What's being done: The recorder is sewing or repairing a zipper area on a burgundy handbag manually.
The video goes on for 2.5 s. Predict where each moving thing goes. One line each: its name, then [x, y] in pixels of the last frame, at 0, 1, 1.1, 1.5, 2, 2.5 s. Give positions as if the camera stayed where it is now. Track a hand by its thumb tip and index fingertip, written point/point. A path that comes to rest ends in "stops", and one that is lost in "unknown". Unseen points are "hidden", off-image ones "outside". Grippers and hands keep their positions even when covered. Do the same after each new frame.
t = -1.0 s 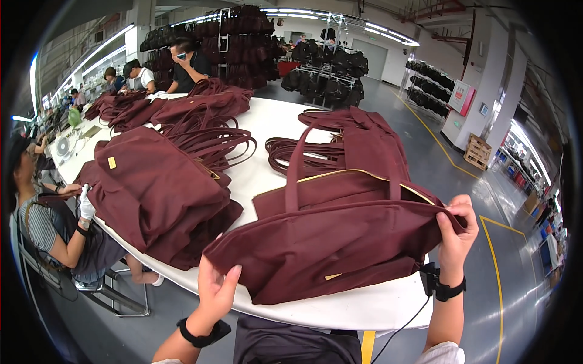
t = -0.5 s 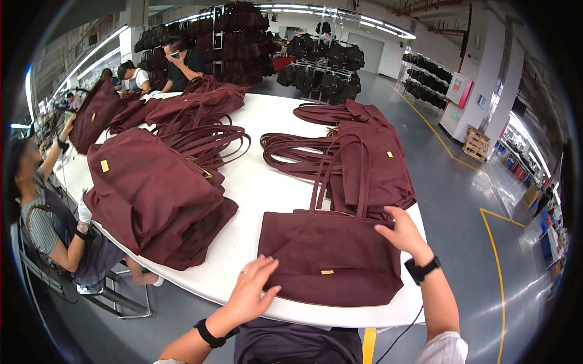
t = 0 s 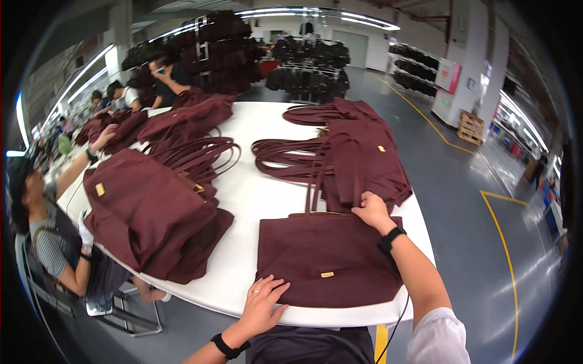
left hand: [284, 306]/[286, 285] [282, 307]/[284, 284] [281, 307]/[283, 283] [272, 299]/[277, 284] [277, 298]/[281, 286] [276, 252]/[286, 257]
right hand: [352, 211]/[361, 199] [347, 220]/[347, 214] [348, 227]/[347, 222] [352, 259]/[347, 253] [345, 248]/[351, 228] [354, 290]/[342, 288]

